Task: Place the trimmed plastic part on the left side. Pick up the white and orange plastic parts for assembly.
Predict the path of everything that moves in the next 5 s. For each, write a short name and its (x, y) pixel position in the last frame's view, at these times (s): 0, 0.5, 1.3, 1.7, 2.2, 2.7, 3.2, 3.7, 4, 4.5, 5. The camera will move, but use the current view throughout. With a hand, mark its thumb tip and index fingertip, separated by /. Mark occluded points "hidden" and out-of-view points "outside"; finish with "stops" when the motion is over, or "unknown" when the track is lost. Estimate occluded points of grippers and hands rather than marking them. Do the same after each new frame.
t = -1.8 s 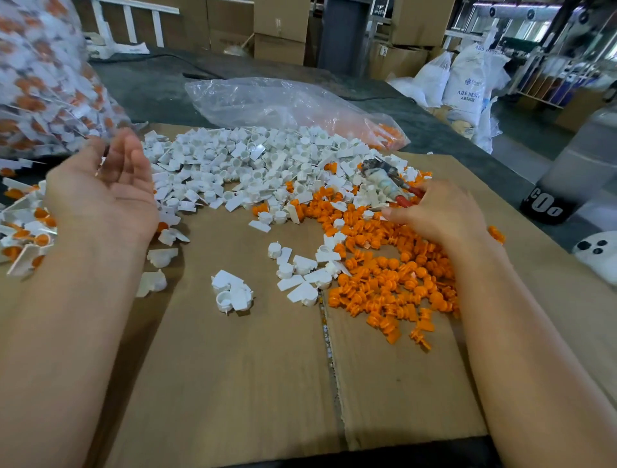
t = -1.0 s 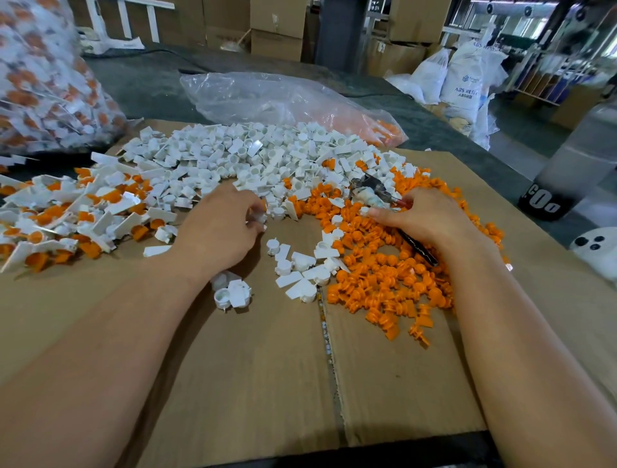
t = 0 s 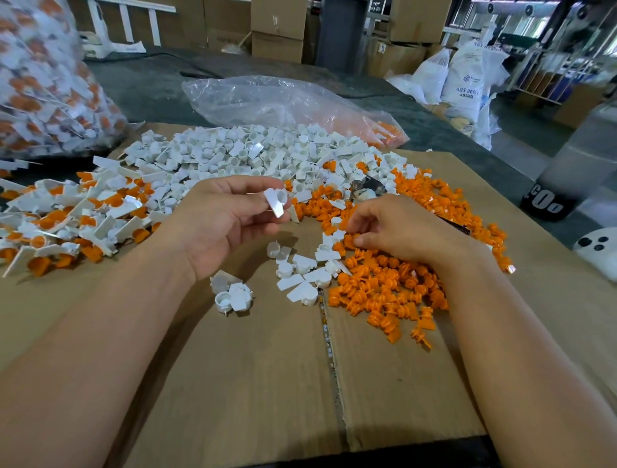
white plastic clip: (276, 201) (285, 207) (297, 211) (298, 215) (292, 205) (287, 199) stops
orange plastic plug: hidden (345, 199) (304, 206) (303, 208) (301, 205) stops
left hand: (277, 202)/(287, 187) (288, 207)/(291, 196) (293, 213)/(301, 201) (295, 217)/(299, 206) (301, 214)/(310, 203) (293, 213)/(289, 204) (297, 214)/(289, 213) (299, 214)/(287, 208) (300, 217)/(288, 210) (298, 219)/(289, 210) (298, 213)/(292, 209)
right hand: (348, 239)/(342, 232) (326, 210)/(332, 189) (305, 202)/(306, 193) (302, 204)/(304, 209) (295, 212)/(300, 211) (281, 217)/(290, 193) (289, 221)/(292, 180) (296, 221)/(291, 182) (292, 223)/(287, 178) (294, 216)/(291, 176) (291, 221)/(292, 172)

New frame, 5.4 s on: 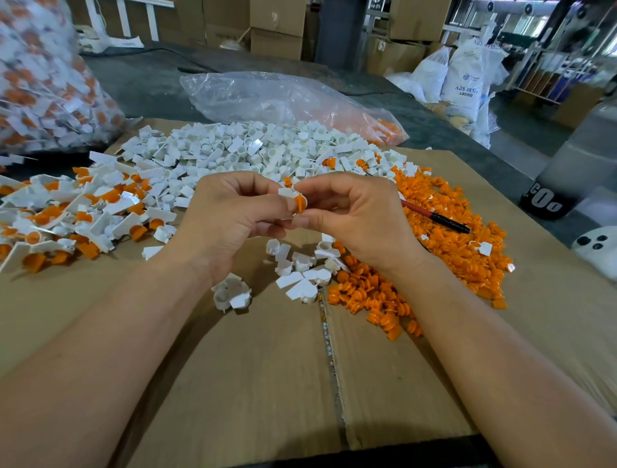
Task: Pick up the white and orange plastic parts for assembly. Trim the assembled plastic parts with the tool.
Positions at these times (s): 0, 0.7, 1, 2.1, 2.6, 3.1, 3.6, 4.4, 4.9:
red-handled pliers with taped neck: (406, 205) (406, 205) (406, 205) (390, 210) (398, 169) (381, 175) (352, 191) (334, 205) (330, 209)
white plastic clip: (289, 197) (288, 198) (287, 198) (282, 195) (273, 185) (270, 176) (252, 157) (247, 151) (247, 162)
orange plastic plug: (300, 203) (298, 201) (298, 202) (293, 201) (285, 187) (283, 180) (265, 158) (261, 152) (259, 162)
left hand: (301, 210)/(293, 208) (301, 208)/(289, 208) (299, 208)/(285, 207) (296, 208)/(280, 202) (287, 196)/(272, 189) (281, 180)/(269, 177) (267, 159)/(255, 163) (262, 158)/(256, 162) (266, 165)/(261, 172)
right hand: (289, 221)/(291, 184) (296, 218)/(288, 185) (297, 218)/(289, 187) (377, 224)/(407, 203) (390, 180)/(414, 147) (361, 172)/(368, 177) (333, 197)/(346, 199) (315, 209)/(329, 211) (318, 220)/(327, 217)

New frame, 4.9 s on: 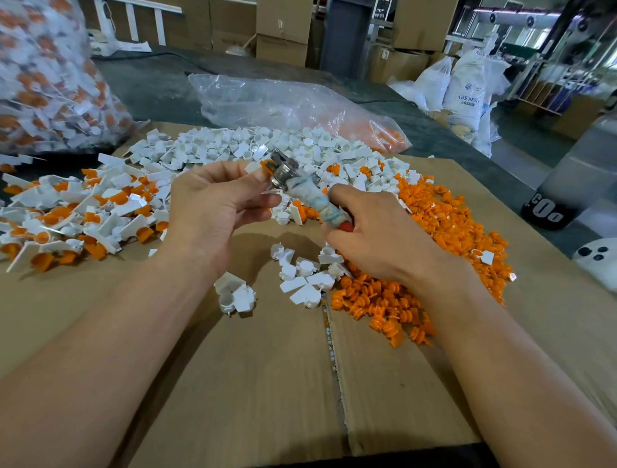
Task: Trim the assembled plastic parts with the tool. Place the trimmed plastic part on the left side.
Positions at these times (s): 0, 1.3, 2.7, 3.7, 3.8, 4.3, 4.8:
red-handled pliers with taped neck: (335, 216) (330, 224) (403, 209) (420, 213) stops
white plastic clip: (281, 253) (281, 253) (281, 253) (287, 230) (287, 229) (286, 219) (288, 215)
left hand: (273, 171)/(269, 178) (263, 185)/(259, 184) (198, 155)/(203, 162) (281, 232)/(285, 220) (284, 229)/(289, 219) (284, 221)/(288, 211) (293, 224)/(290, 213)
right hand: (322, 226)/(331, 223) (320, 231)/(324, 224) (374, 211)/(410, 219) (342, 219)/(331, 193) (346, 223)/(332, 202) (341, 222)/(336, 220) (333, 203)/(318, 193)

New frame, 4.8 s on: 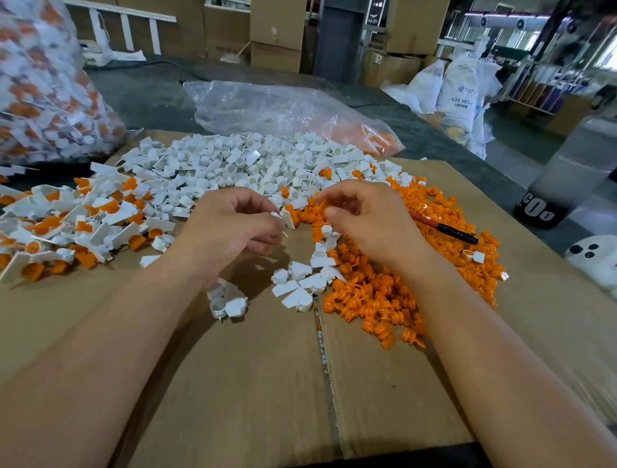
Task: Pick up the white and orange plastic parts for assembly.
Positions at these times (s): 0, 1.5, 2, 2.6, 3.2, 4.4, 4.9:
white plastic clip: (278, 219) (284, 210) (290, 210) (287, 205) (289, 200) (276, 206) (277, 206)
orange plastic plug: (321, 206) (299, 205) (295, 204) (295, 202) (298, 206) (287, 209) (290, 211)
left hand: (284, 228)/(280, 217) (297, 210)/(295, 213) (297, 218)/(290, 214) (291, 219)/(287, 209) (289, 225)/(294, 214) (288, 217)/(282, 208) (285, 217)/(280, 210)
right hand: (324, 206)/(308, 196) (296, 206)/(294, 202) (291, 208)/(292, 206) (296, 201)/(286, 186) (302, 202)/(292, 195) (282, 221)/(286, 174) (286, 226)/(284, 175)

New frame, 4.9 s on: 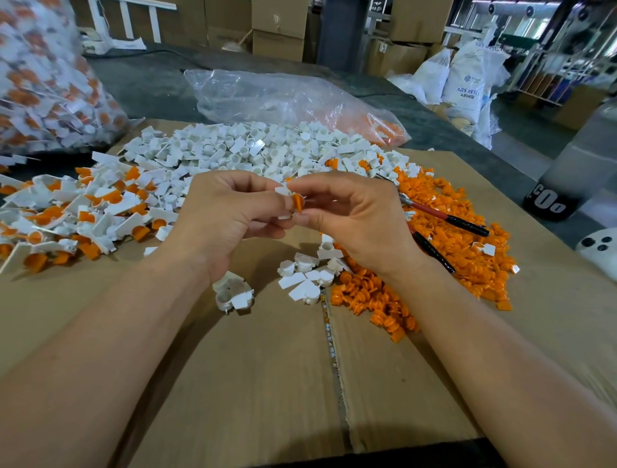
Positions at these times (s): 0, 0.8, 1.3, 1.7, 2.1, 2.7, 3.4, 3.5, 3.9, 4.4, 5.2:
right hand: (294, 217)/(292, 163) (294, 217)/(293, 172) (292, 216)/(294, 163) (293, 213)/(290, 182) (292, 219)/(288, 179) (293, 220)/(290, 190) (297, 223)/(288, 193) (297, 221)/(288, 192) (293, 222)/(290, 172) (295, 213)/(290, 185) (378, 197)/(399, 164)

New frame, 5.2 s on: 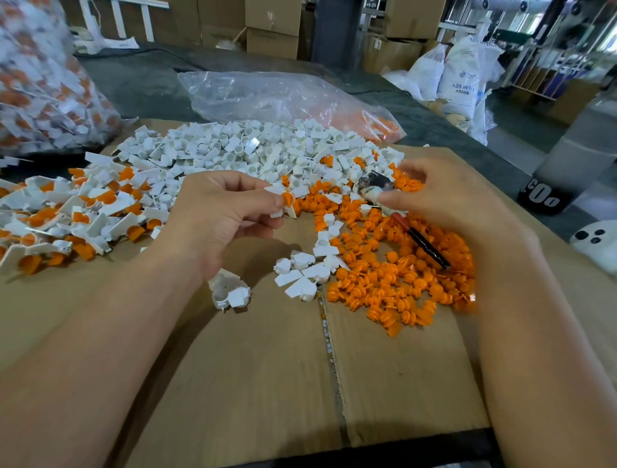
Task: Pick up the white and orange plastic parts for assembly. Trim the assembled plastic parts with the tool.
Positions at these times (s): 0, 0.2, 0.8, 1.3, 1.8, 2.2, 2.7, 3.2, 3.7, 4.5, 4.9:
red-handled pliers with taped neck: (393, 206) (394, 208) (390, 171) (342, 182) (321, 197) (315, 200) (315, 208) (313, 211) (312, 211) (315, 206) (367, 188)
white plastic clip: (276, 194) (276, 194) (270, 185) (247, 156) (244, 152) (241, 160) (240, 170) (238, 176) (235, 176) (240, 174) (267, 196)
orange plastic plug: (287, 199) (287, 198) (283, 188) (261, 158) (258, 153) (253, 160) (250, 169) (249, 175) (246, 176) (253, 172) (275, 187)
left hand: (283, 204)/(275, 197) (283, 204)/(275, 198) (282, 196)/(273, 187) (261, 160)/(249, 157) (257, 157)/(248, 155) (262, 161)/(253, 164) (254, 177)/(249, 173) (251, 188)/(246, 182) (249, 189)/(244, 180) (258, 186)/(247, 180) (265, 191)/(267, 188)
right hand: (373, 193)/(393, 160) (382, 225)/(407, 197) (391, 192)/(397, 159) (328, 189)/(329, 182) (307, 205)/(306, 190) (301, 215)/(316, 218) (299, 217)/(304, 211) (296, 219)/(309, 221) (296, 223)/(307, 219) (295, 214)/(310, 211) (344, 200)/(367, 171)

